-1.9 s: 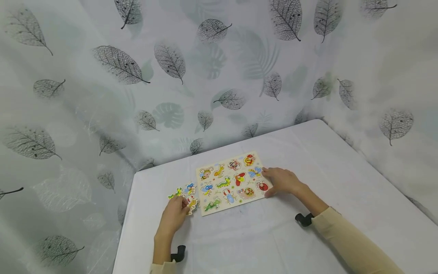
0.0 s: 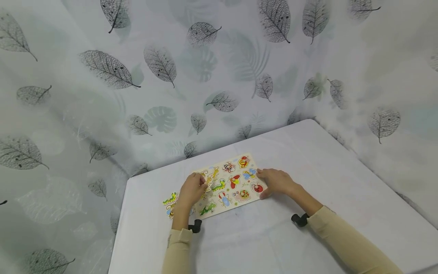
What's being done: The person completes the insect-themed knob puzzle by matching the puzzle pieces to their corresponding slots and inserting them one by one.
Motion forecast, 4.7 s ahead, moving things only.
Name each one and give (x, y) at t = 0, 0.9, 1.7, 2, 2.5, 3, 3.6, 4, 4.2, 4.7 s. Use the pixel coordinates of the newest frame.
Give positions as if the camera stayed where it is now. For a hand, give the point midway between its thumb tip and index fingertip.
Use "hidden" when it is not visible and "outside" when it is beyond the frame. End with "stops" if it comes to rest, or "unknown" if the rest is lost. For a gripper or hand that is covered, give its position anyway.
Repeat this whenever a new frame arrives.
orange ant puzzle piece: (209, 180) (214, 175) stops
left hand: (207, 184) (213, 179) (214, 176) (215, 176) (215, 176) (211, 176) (187, 186) (187, 194) stops

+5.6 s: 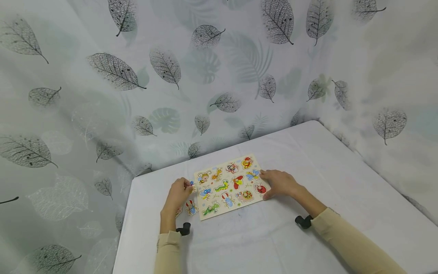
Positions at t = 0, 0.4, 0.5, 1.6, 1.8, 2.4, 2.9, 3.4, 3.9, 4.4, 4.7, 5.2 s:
blue dragonfly puzzle piece: (192, 185) (199, 187) (201, 187) (207, 190) stops
green caterpillar puzzle piece: (173, 199) (173, 199) (173, 199) (173, 199) (173, 199) (173, 199) (173, 199) (175, 197) (174, 197) (174, 197) (176, 195) (187, 191)
left hand: (193, 187) (200, 189) (202, 190) (208, 192) (208, 192) (208, 193) (201, 195) (179, 196) (175, 198) (174, 198) (176, 196) (188, 192)

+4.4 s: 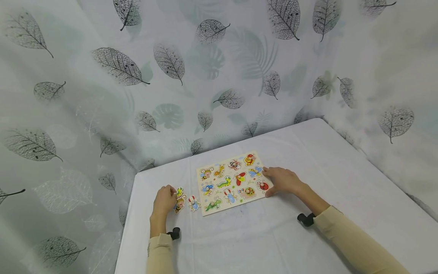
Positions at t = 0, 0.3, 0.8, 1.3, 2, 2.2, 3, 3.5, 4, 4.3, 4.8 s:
green caterpillar puzzle piece: (177, 193) (179, 191) (189, 187) (199, 185) (207, 185) (210, 184) (222, 182) (225, 181) stops
left hand: (177, 194) (178, 192) (190, 188) (199, 186) (207, 187) (210, 187) (221, 184) (224, 184) stops

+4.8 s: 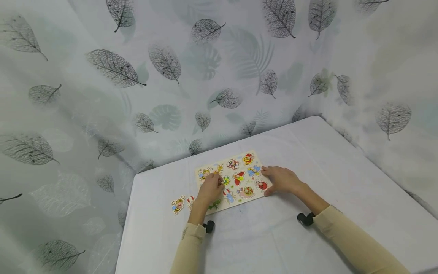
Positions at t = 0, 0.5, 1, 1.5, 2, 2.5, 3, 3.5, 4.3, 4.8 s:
blue and red beetle puzzle piece: (191, 200) (192, 201) (193, 201) (193, 203) (194, 201) (196, 197) (205, 194) (219, 195) (230, 196) (232, 197)
left hand: (225, 184) (212, 189) (197, 201) (195, 203) (192, 201) (196, 198) (207, 195) (219, 196) (230, 196) (230, 196)

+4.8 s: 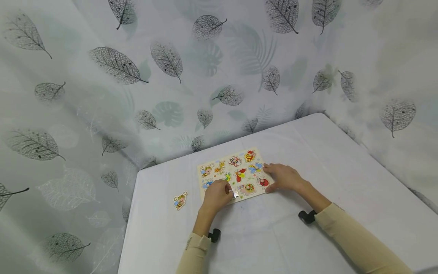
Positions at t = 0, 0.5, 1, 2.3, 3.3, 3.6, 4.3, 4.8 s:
yellow bee puzzle piece: (180, 201) (180, 201) (180, 201) (180, 199) (181, 198) (183, 195) (188, 187) (193, 182)
left hand: (232, 192) (231, 192) (231, 192) (183, 199) (181, 200) (183, 198) (189, 190) (195, 184)

